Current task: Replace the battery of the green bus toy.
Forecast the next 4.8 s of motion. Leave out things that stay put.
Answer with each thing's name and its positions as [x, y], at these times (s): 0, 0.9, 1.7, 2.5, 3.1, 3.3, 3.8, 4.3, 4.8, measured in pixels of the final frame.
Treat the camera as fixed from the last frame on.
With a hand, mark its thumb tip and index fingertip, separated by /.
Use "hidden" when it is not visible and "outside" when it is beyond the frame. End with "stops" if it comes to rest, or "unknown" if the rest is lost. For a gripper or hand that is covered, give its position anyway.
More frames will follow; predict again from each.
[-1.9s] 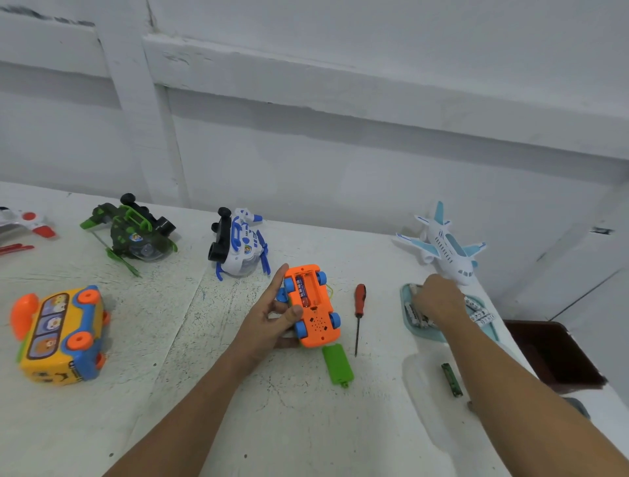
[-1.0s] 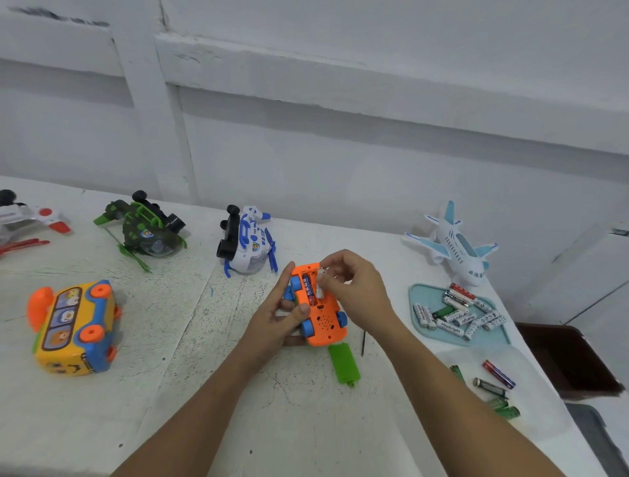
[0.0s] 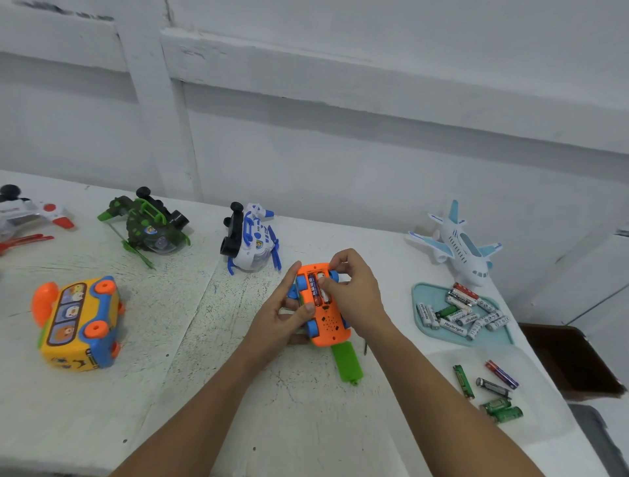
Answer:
green battery cover: [347, 362] [341, 359] [332, 289] [314, 286] stops
red-handled screwdriver: [366, 347] [366, 347] [366, 347] [366, 347] [366, 347] [366, 347] [366, 347] [369, 313] [370, 257]
left hand: [313, 303]/[299, 261] [306, 303]/[287, 262] [309, 304]/[290, 262] [300, 293]/[292, 261] [313, 295]/[295, 257] stops
right hand: [322, 272]/[330, 266] [341, 353]/[344, 348] [329, 300]/[334, 278] [310, 294]/[315, 272] [329, 289]/[320, 274] [328, 288]/[321, 272] [342, 283]/[332, 269] [362, 310]/[370, 281] [371, 254]/[392, 221]

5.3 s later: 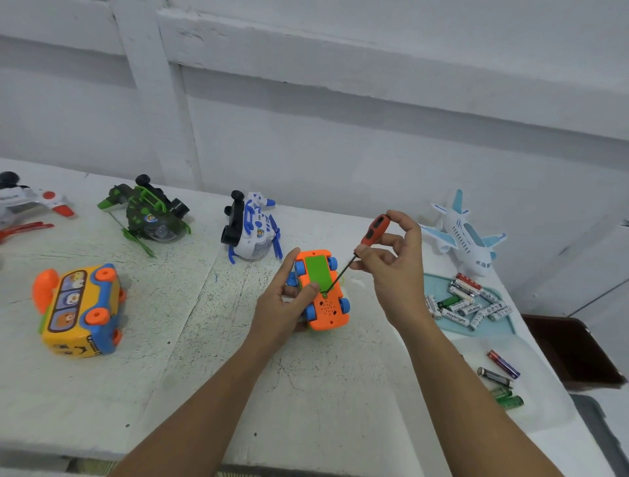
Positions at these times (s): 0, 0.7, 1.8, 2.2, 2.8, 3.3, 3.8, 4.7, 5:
green bus toy with orange underside: [320, 290] [320, 290] [323, 278] [329, 275] [332, 274] [334, 272] [337, 274] [327, 273] [302, 272]
green battery cover: [317, 272] [317, 272] [317, 259] [323, 257] [326, 254] [327, 252] [330, 254] [321, 254] [297, 253]
red-handled screwdriver: [363, 246] [362, 246] [350, 232] [357, 227] [361, 226] [366, 226] [367, 227] [370, 230] [363, 270]
left hand: [315, 281]/[295, 247] [314, 282]/[295, 247] [313, 263]/[290, 237] [319, 261]/[295, 235] [323, 258]/[298, 233] [325, 256]/[299, 230] [326, 256]/[298, 232] [318, 259]/[292, 234] [291, 262]/[273, 234]
right hand: [362, 247]/[385, 213] [358, 246]/[384, 214] [352, 213]/[352, 180] [361, 207]/[356, 175] [358, 208]/[361, 176] [360, 207]/[366, 175] [361, 204]/[364, 171] [369, 221]/[374, 198] [372, 284]/[372, 260]

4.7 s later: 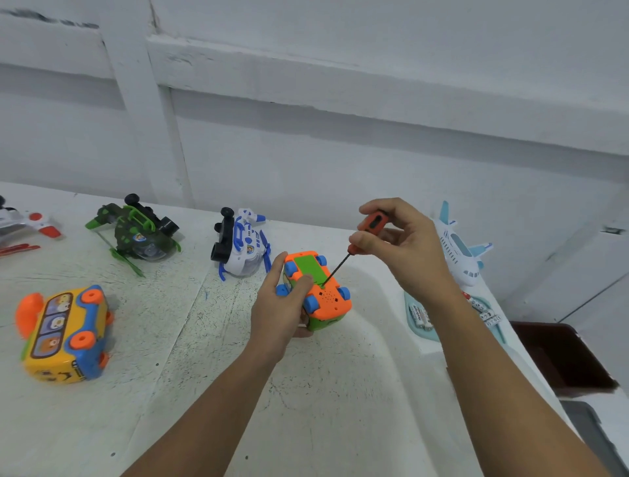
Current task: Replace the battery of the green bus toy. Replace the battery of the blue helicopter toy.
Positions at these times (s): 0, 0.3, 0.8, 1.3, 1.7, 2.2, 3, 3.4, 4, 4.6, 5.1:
green bus toy with orange underside: [316, 288] [291, 288] [263, 300] [284, 306] [298, 293] [322, 261] [367, 229] [370, 238] [368, 242] [354, 242] [354, 242]
green battery cover: [311, 269] [286, 269] [261, 282] [287, 288] [300, 274] hidden hidden hidden hidden hidden hidden
red-handled screwdriver: [357, 245] [352, 284] [335, 327] [331, 331] stops
left hand: [307, 275]/[282, 250] [281, 278]/[262, 251] [256, 293]/[234, 260] [283, 297]/[260, 273] [298, 282]/[278, 265] [309, 275]/[282, 260] [360, 242]/[360, 213] [369, 247]/[361, 226] [366, 246]/[348, 228] [247, 253]/[242, 232] [218, 267]/[220, 248]
right hand: [355, 237]/[359, 214] [361, 298]/[360, 274] [337, 337]/[336, 326] [331, 341]/[333, 323] [303, 318]/[308, 289] [343, 277]/[350, 248] [376, 240]/[369, 219] [380, 247]/[366, 235] [379, 246]/[383, 234] [290, 244]/[287, 230] [227, 242]/[241, 229]

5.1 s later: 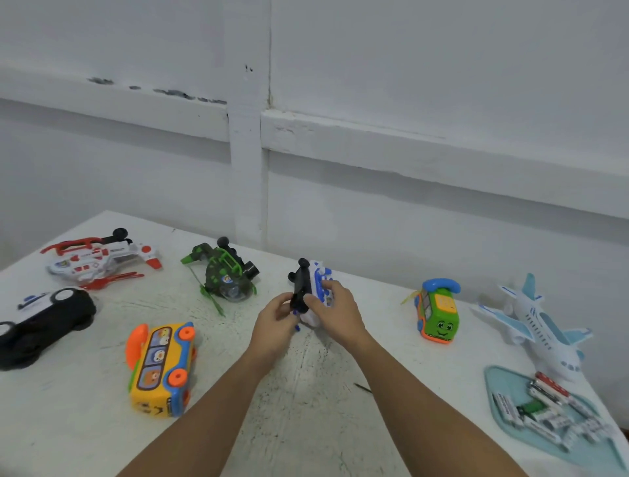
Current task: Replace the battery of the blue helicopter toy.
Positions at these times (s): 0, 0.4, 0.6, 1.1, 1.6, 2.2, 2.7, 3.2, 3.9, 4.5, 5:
red-handled screwdriver: [364, 388] [364, 388] [364, 388] [364, 388] [405, 399] [421, 314] [393, 331] [385, 330] [378, 323] [371, 324] [384, 318]
blue and white helicopter toy: [311, 290] [330, 306] [337, 325] [340, 369] [344, 374] [342, 374] [346, 377] stops
black battery cover: [300, 283] [322, 287] [332, 306] [340, 351] [343, 359] [341, 358] [344, 364] [347, 365] stops
left hand: [295, 319]/[298, 300] [314, 306]/[308, 289] [328, 323]/[325, 298] [329, 373]/[330, 338] [332, 384]/[333, 347] [329, 384]/[330, 346] [334, 386]/[334, 348] [336, 386]/[336, 347] [335, 387]/[334, 349] [338, 389]/[339, 348] [343, 386]/[338, 349]
right hand: [306, 295]/[318, 283] [346, 321]/[344, 302] [352, 349]/[354, 323] [361, 411]/[362, 375] [430, 415]/[422, 395] [441, 323]/[446, 316] [414, 323]/[414, 307] [396, 320]/[398, 300] [394, 309]/[389, 269] [373, 304]/[367, 279] [375, 322]/[392, 276]

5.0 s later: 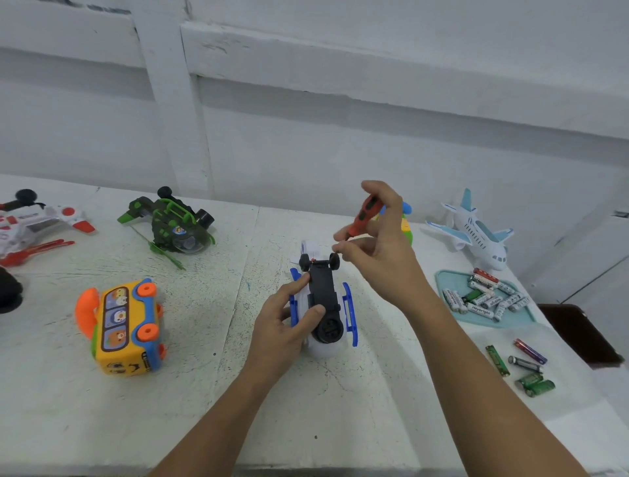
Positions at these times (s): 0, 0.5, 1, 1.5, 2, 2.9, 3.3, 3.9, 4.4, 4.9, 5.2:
red-handled screwdriver: [355, 229] [364, 236] [360, 230] [367, 224] [373, 239] [512, 248] [588, 262] outside outside outside outside
blue and white helicopter toy: [323, 301] [321, 300] [324, 301] [325, 300] [321, 300] [442, 301] [506, 315] [543, 322] [544, 323] [547, 323] [556, 326]
black battery cover: [322, 289] [320, 287] [324, 289] [325, 287] [329, 308] [457, 321] [532, 339] [578, 355] [581, 360] [585, 361] [598, 367]
white battery with black lettering: hidden hidden hidden hidden [314, 286] [438, 285] [503, 300] [550, 313] [551, 316] [572, 323] [604, 354]
red and black battery: hidden hidden hidden hidden [324, 285] [453, 287] [521, 302] [571, 317] [572, 320] [578, 325] [581, 328]
left hand: [320, 305]/[311, 274] [314, 299]/[310, 276] [321, 301]/[316, 273] [322, 301]/[314, 269] [307, 308]/[307, 272] [426, 309]/[433, 271] [519, 364]/[493, 285] [541, 367]/[554, 298] [547, 375]/[552, 303] [547, 372]/[561, 307] [558, 375]/[579, 315]
right hand: [345, 239]/[358, 187] [354, 241]/[381, 202] [353, 235]/[369, 192] [354, 236]/[378, 181] [360, 256]/[368, 196] [482, 250]/[547, 209] [554, 263]/[627, 222] [610, 279]/outside [609, 280]/outside [619, 294]/outside outside

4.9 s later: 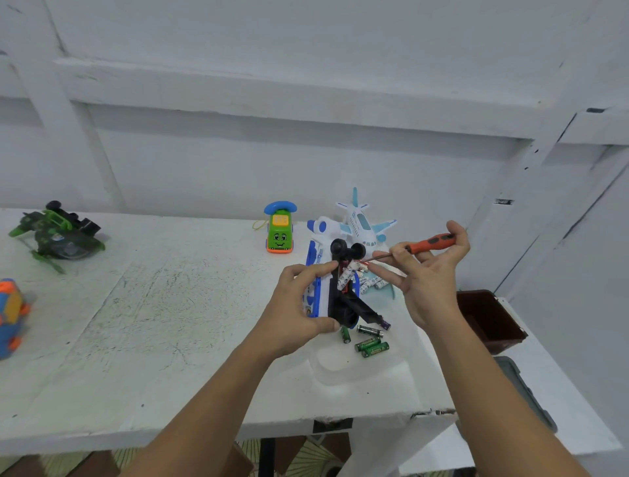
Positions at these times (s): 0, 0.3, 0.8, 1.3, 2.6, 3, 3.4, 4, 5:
red-handled screwdriver: [411, 249] [428, 272] [417, 273] [386, 287] [423, 292] [388, 239] [375, 242] [371, 227] [395, 233]
black battery cover: [361, 309] [372, 312] [363, 303] [355, 296] [367, 307] [361, 301] [355, 294] [357, 302] [365, 309]
white battery with black lettering: [346, 276] [358, 297] [384, 339] stops
red and black battery: [349, 277] [354, 280] [341, 273] [337, 269] hidden [394, 352] stops
silver-white battery: hidden hidden hidden [329, 273] [338, 281] [334, 277] [329, 273] [332, 274] [353, 291]
left hand: [339, 324]/[335, 264] [351, 326]/[349, 269] [344, 324]/[328, 265] [343, 320]/[322, 262] [347, 326]/[332, 268] [346, 324]/[326, 264] [343, 320]/[323, 261] [344, 323]/[324, 262] [345, 330]/[333, 270]
right hand: [393, 251]/[437, 218] [415, 274]/[461, 246] [410, 270]/[435, 248] [388, 283]/[411, 270] [418, 288]/[450, 277] [381, 236]/[404, 212] [369, 240]/[388, 222] [363, 226]/[376, 202] [383, 232]/[403, 198]

